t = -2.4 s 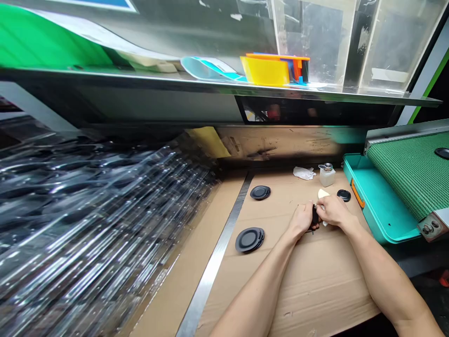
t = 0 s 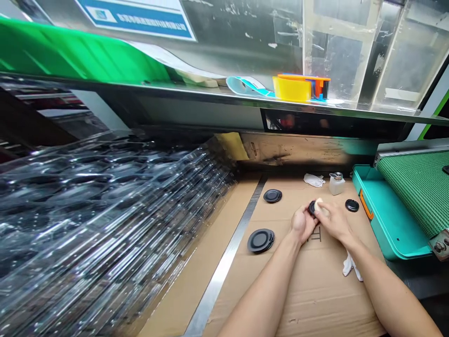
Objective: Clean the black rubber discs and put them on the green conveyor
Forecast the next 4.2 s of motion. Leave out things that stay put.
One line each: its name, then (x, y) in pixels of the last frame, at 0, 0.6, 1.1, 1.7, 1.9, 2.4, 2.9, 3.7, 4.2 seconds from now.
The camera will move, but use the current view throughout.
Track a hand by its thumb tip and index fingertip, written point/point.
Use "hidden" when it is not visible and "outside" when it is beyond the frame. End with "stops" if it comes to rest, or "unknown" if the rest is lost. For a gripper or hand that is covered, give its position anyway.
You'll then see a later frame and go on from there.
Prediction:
black rubber disc: (313, 208) (313, 206) (314, 208) (311, 207) (313, 208) (321, 208) (320, 211) (316, 222) (269, 192)
cream half-round sponge: (319, 204) (330, 195) (320, 208) (326, 202) (327, 203) (327, 201) (326, 201) stops
left hand: (310, 203)/(315, 199) (307, 202)/(315, 200) (308, 202)/(316, 199) (304, 201)/(313, 198) (308, 202)/(314, 197) (329, 217)/(319, 194) (328, 215)/(322, 200) (323, 232)/(316, 222) (269, 200)/(273, 183)
right hand: (317, 212)/(316, 204) (327, 205)/(324, 199) (322, 214)/(317, 215) (327, 210)/(325, 205) stops

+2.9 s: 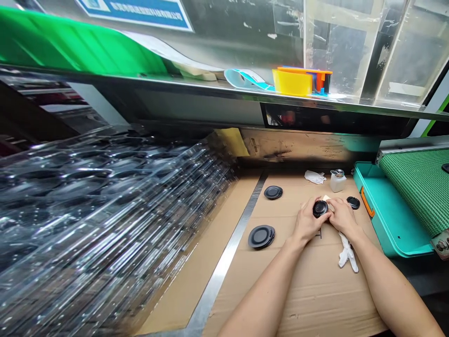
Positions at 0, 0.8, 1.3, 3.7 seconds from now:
black rubber disc: (321, 209) (316, 220) (270, 189) hidden
left hand: (328, 213)/(322, 198) (324, 230)/(316, 220) (270, 197)/(274, 181) (317, 326)/(322, 323)
right hand: (329, 209)/(326, 203) (328, 208)/(326, 203) (327, 208)/(326, 204) outside

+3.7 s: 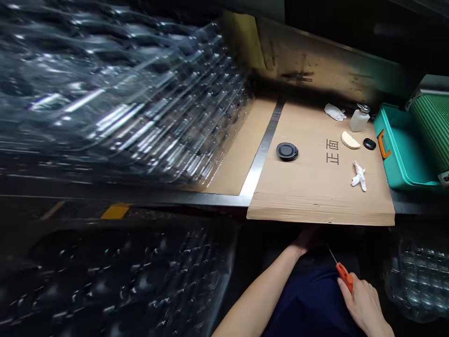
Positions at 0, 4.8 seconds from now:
left hand: (321, 225)/(323, 226) (47, 41)/outside

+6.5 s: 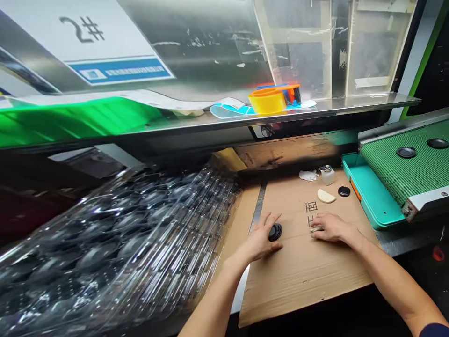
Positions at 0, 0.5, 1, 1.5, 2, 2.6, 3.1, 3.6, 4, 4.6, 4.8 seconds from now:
black rubber disc: (406, 152) (406, 152) (406, 152) (378, 155) (306, 198) (303, 200) (305, 201) (306, 198) (310, 198) stops
cream half-round sponge: (326, 196) (326, 196) (324, 193) (323, 190) (322, 187) (306, 196) (308, 196) (314, 202) (312, 206) (313, 195) (315, 191)
left hand: (279, 242)/(280, 215) (280, 239)/(283, 222) (385, 162)/(383, 158) (379, 153)/(372, 154) (299, 194)/(307, 191) (302, 194)/(308, 191) (303, 193)/(310, 190) (301, 193)/(308, 188) (307, 193)/(313, 191) stops
right hand: (315, 232)/(313, 228) (327, 187)/(327, 186) unknown

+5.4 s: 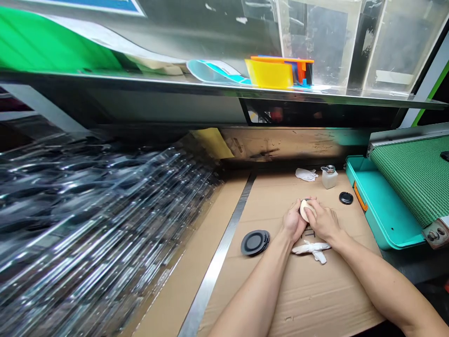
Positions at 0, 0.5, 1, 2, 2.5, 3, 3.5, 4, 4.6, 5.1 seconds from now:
black rubber disc: (303, 212) (303, 210) (305, 206) (302, 202) (296, 200) (295, 202) (303, 202) (304, 203) (306, 210) (308, 215)
cream half-round sponge: (305, 209) (307, 205) (314, 208) (320, 203) (317, 202) (321, 203) (325, 205) (325, 205) hidden hidden
twisted white cloth: (312, 249) (312, 249) (312, 249) (312, 249) (312, 249) (320, 213) (335, 165) (333, 166) (312, 202) hidden
left hand: (300, 198)/(309, 196) (301, 198)/(308, 195) (299, 197)/(308, 195) (294, 198)/(303, 189) (286, 193)/(304, 193) (284, 192)/(299, 193) (294, 191)/(307, 193) (293, 191)/(306, 192) (297, 192)/(311, 207) (304, 195)/(312, 210)
right hand: (310, 203)/(310, 197) (309, 203)/(312, 197) (312, 204)/(312, 204) (322, 200)/(324, 202) (316, 207)/(320, 211) (309, 210)/(306, 213) (337, 167)/(337, 167) (336, 163)/(336, 164) (309, 203)/(305, 202) (310, 205)/(309, 210)

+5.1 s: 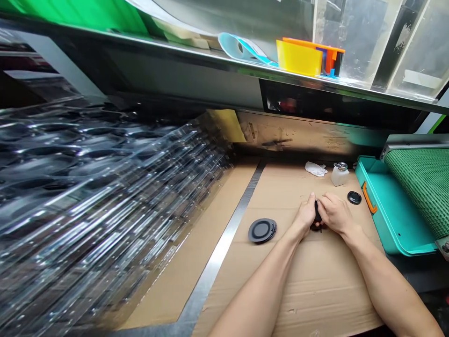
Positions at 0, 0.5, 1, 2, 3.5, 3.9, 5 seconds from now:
black rubber disc: (317, 212) (316, 211) (315, 209) (318, 211) (310, 205) (315, 209) (310, 204)
left hand: (315, 191)/(321, 207) (313, 192)/(320, 204) (304, 188)/(320, 203) (313, 190)/(323, 210) (305, 194)/(318, 201) (311, 192)/(317, 207) (306, 194)/(314, 200)
right hand: (320, 202)/(317, 206) (317, 202)/(317, 206) (317, 202)/(312, 199) (321, 202)/(317, 206) (325, 195)/(323, 199) (321, 202)/(319, 205) (313, 213)/(307, 212)

